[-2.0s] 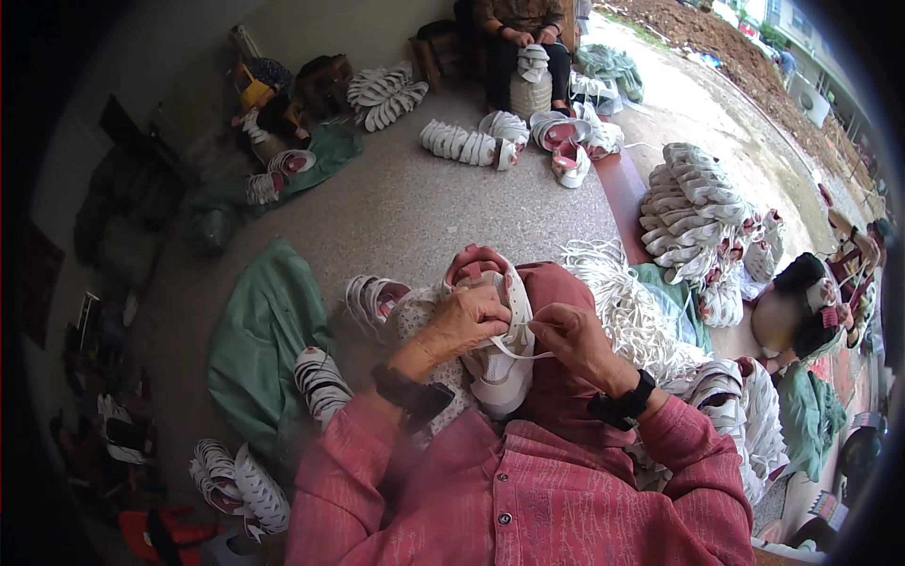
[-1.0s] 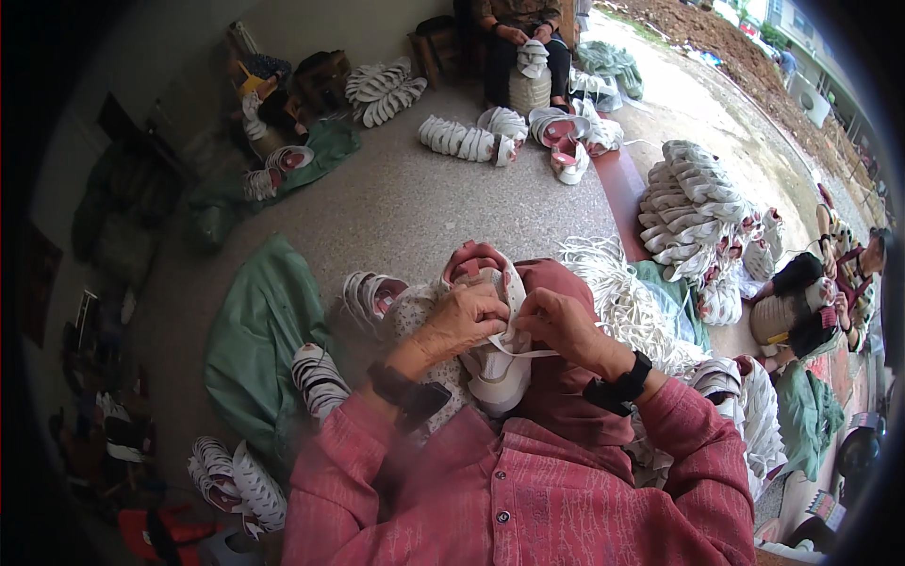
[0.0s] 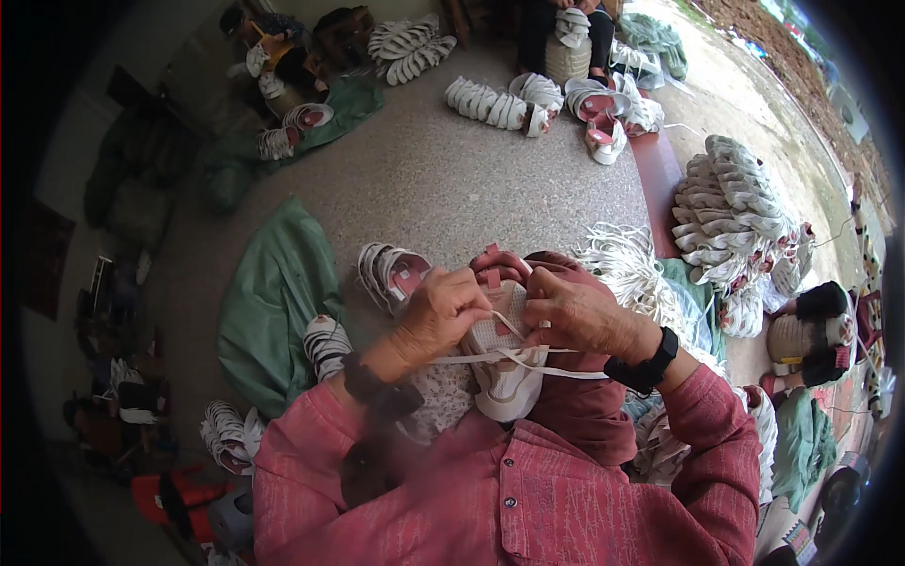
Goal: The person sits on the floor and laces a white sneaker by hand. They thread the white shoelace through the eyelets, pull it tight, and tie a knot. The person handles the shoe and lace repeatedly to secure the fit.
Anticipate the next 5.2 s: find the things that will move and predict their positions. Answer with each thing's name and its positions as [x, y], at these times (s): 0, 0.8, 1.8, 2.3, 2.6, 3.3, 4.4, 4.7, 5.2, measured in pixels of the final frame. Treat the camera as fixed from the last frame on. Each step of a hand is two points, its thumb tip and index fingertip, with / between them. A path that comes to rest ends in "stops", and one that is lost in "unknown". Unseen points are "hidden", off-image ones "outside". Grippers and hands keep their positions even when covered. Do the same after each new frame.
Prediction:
white shoelace: [506, 354] [477, 353] [499, 360] [498, 362] [506, 355] [489, 357] [482, 354] [477, 403] [446, 348]
left hand: [485, 313]/[483, 308] [448, 348]/[452, 327] [512, 339]/[483, 320] [507, 338]/[477, 317] [508, 341]/[477, 319] [514, 296]/[496, 311] [423, 356]/[453, 359] [454, 431]/[471, 439] [293, 326]/[305, 324]
right hand: [532, 345]/[535, 325] [530, 355]/[523, 343] [544, 330]/[537, 314] [544, 352]/[538, 343] [544, 358]/[542, 355] [515, 323]/[515, 302] [503, 331]/[507, 315] stops

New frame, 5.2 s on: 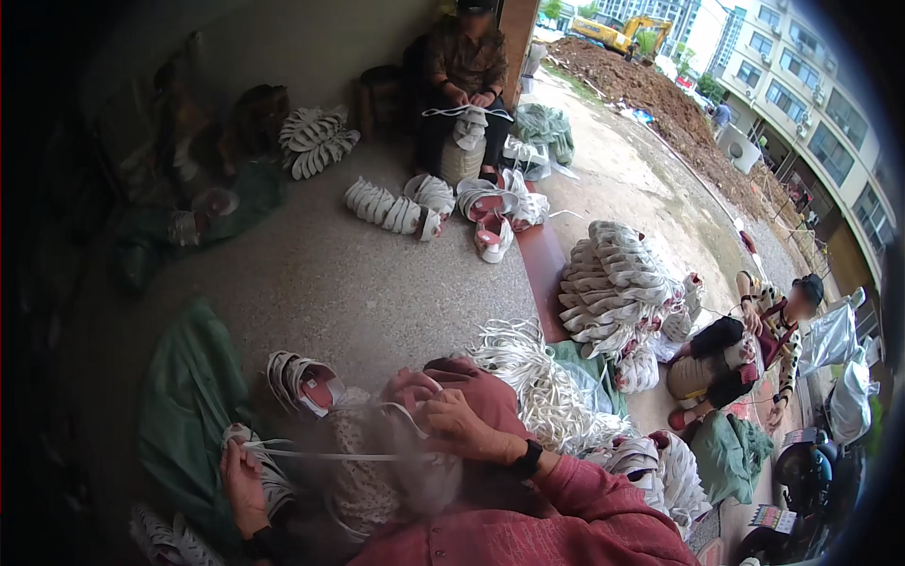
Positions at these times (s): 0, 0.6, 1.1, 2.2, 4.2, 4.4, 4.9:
white and pink sneaker: [421, 441] [421, 439] [423, 436] [430, 450] [454, 415] [448, 401] [456, 399]
white shoelace: [371, 457] [371, 467] [408, 460] [420, 461] [371, 438] [367, 428] [377, 420]
left hand: [228, 442]/[238, 440] [207, 470]/[211, 459] [190, 479]/[191, 472] [406, 380]/[406, 374] [417, 436]/[419, 430] [418, 429]/[420, 424] [423, 425]/[420, 426]
right hand: [425, 444]/[426, 433] [428, 440]/[426, 431] [639, 366]/[630, 380] [416, 389]/[416, 379] [439, 422]/[450, 413] [438, 414]/[448, 404] [437, 412]/[441, 406]

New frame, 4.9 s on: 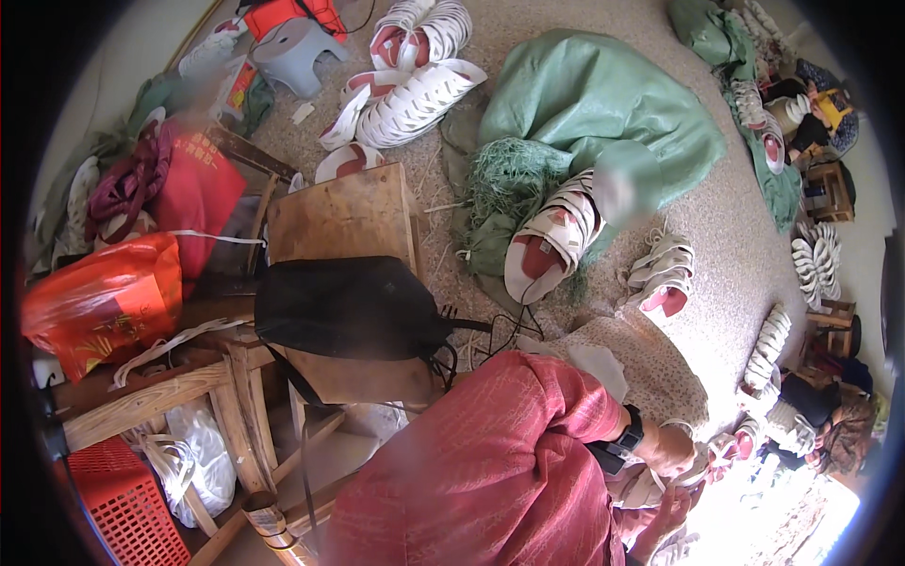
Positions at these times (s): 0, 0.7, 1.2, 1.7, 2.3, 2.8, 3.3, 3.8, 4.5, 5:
white and pink sneaker: [662, 475] [656, 471] [658, 468] [663, 480] [662, 479] [663, 484] [664, 478] [668, 487] [666, 490] [671, 494]
white shoelace: [677, 424] [652, 481] [648, 476] [656, 476] [651, 473] [664, 493] [661, 472] [664, 484] [655, 475] [607, 440]
left hand: [672, 475]/[669, 469] [671, 473]/[672, 465] [668, 466]/[666, 459] [670, 469]/[687, 475] [657, 472]/[675, 468] [658, 480]/[671, 469] [674, 474]/[673, 468] [649, 492]/[666, 488] [669, 480]/[678, 480] [665, 485]/[684, 485]
right hand: [672, 478]/[674, 480] [656, 485]/[664, 488] [650, 484]/[663, 483] [669, 495]/[680, 491] [661, 481]/[669, 477] [701, 523]/[697, 518] [715, 558]/[711, 561] outside outside outside

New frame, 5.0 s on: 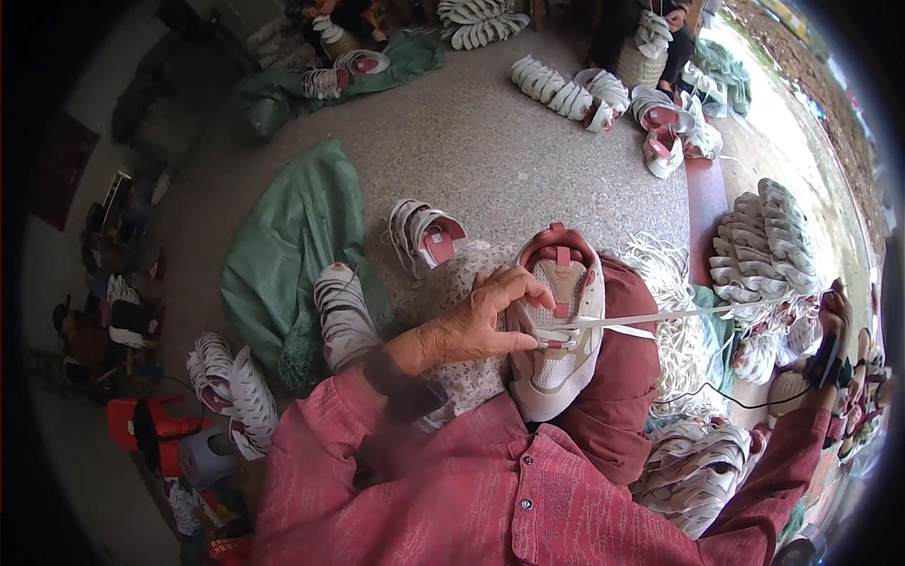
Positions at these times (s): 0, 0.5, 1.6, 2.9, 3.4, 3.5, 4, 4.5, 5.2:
white shoelace: [580, 324] [595, 316] [551, 324] [567, 330] [578, 332] [577, 334] [483, 308] [518, 312] [525, 324]
left hand: [528, 339]/[541, 304] [598, 375]/[624, 353] [502, 312]/[505, 301] [564, 314]/[574, 305] [573, 321]/[580, 312] [567, 319]/[572, 312] [269, 234]/[267, 233] [479, 326]/[493, 313] [259, 286]/[269, 283]

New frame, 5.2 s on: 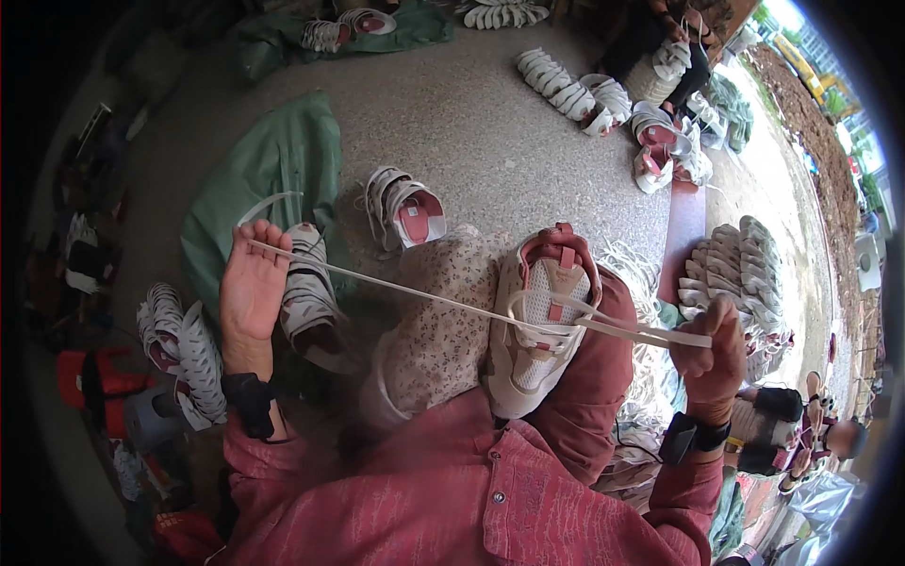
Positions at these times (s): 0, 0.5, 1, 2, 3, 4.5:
left hand: [234, 234]/[246, 232] [230, 230]/[246, 221] [502, 296]/[503, 291] [511, 326]/[501, 325] [525, 314]/[518, 311] [514, 339]/[506, 307]
right hand: [735, 315]/[713, 322] [657, 337]/[661, 325] [566, 334]/[571, 320] [571, 344]/[576, 336] [570, 347]/[575, 335] [529, 323]/[527, 314]

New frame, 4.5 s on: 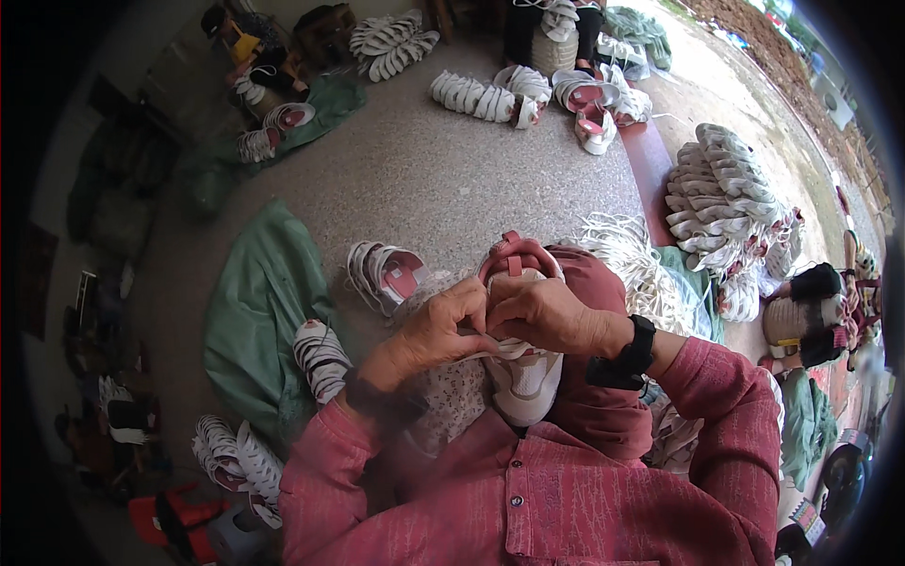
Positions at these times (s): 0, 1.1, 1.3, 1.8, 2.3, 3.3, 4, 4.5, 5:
white and pink sneaker: [520, 333] [539, 331] [524, 332] [494, 319] [523, 336] [528, 334] stops
white shoelace: [512, 350] [550, 317] [542, 314] [835, 290] [499, 340] [550, 321] [548, 323] [546, 323] [553, 323]
left hand: [497, 355]/[478, 331] [517, 336]/[526, 318] [513, 320]/[518, 299] [814, 368]/[786, 353] [88, 391]/[96, 401] [510, 321]/[503, 320] [508, 330]/[503, 329] [510, 330]/[506, 329] [516, 319]/[512, 319]
right hand: [505, 336]/[499, 329] [777, 200]/[782, 211] [781, 199]/[772, 191] unknown

